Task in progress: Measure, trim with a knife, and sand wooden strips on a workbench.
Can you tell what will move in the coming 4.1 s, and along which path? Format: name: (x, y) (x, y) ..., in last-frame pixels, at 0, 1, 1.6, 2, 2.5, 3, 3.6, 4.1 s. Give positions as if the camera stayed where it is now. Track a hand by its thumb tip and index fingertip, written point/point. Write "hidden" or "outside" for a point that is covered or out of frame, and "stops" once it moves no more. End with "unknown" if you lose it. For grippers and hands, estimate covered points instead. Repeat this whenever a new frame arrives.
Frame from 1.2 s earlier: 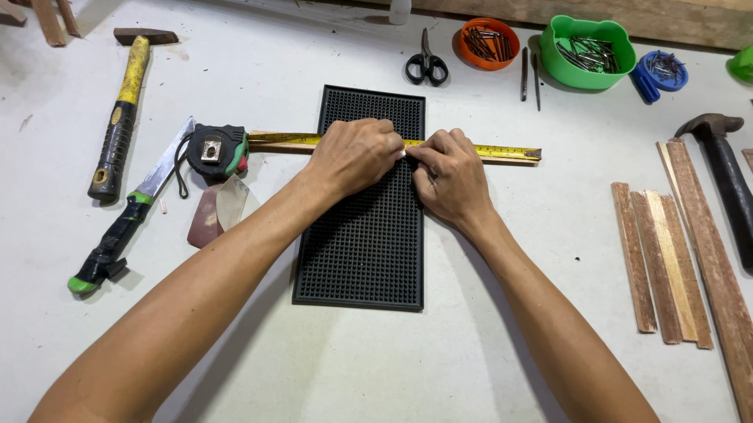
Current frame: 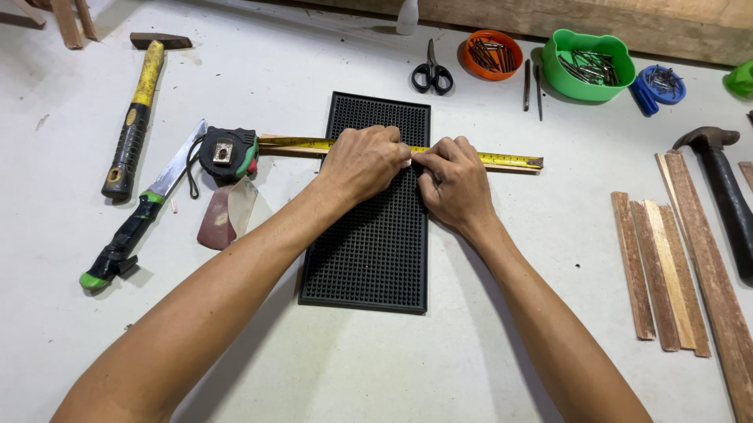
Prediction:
green and black tape measure: (228, 154) (228, 154) (228, 154) (228, 154) (239, 153) (236, 139) stops
small white chalk piece: (409, 160) (386, 144) (443, 195) (454, 201) (466, 210) stops
left hand: (407, 157)/(395, 158) (383, 148)/(381, 145) (441, 203)/(441, 195) (441, 224)/(440, 207) (288, 160)/(277, 124) (259, 169)/(255, 129) (267, 151)/(265, 126) (253, 152)/(269, 134)
right hand: (428, 172)/(416, 159) (423, 175)/(427, 170) (452, 206)/(449, 202) (466, 213)/(465, 209) (352, 170)/(357, 151) (347, 140)/(351, 137) (358, 143)/(366, 144) (358, 145)/(364, 149)

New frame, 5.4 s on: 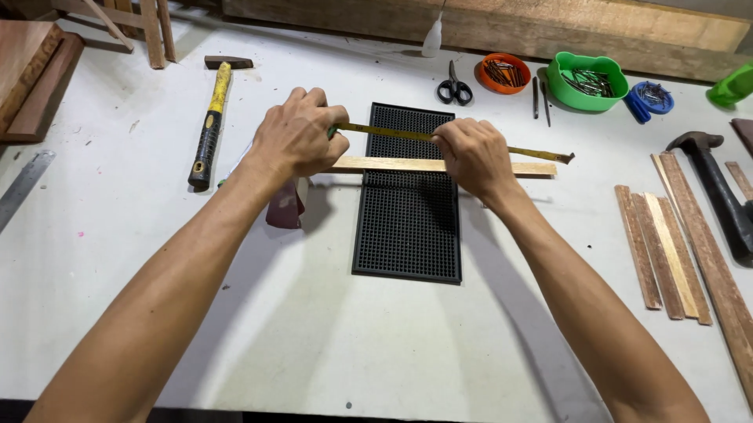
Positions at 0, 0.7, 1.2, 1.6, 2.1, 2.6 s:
green and black tape measure: (315, 128) (335, 141) (397, 147) (416, 156) (558, 195) (604, 209)
left hand: (334, 136)/(339, 124) (350, 149)/(354, 134) (404, 157)/(405, 113) (419, 172)/(422, 132) (560, 213)/(561, 176) (608, 233)/(608, 197)
right hand: (433, 139)/(439, 141) (463, 144)/(473, 148) (432, 144)/(436, 129) (430, 161)/(431, 139) (560, 183)/(548, 181) (608, 203)/(600, 198)

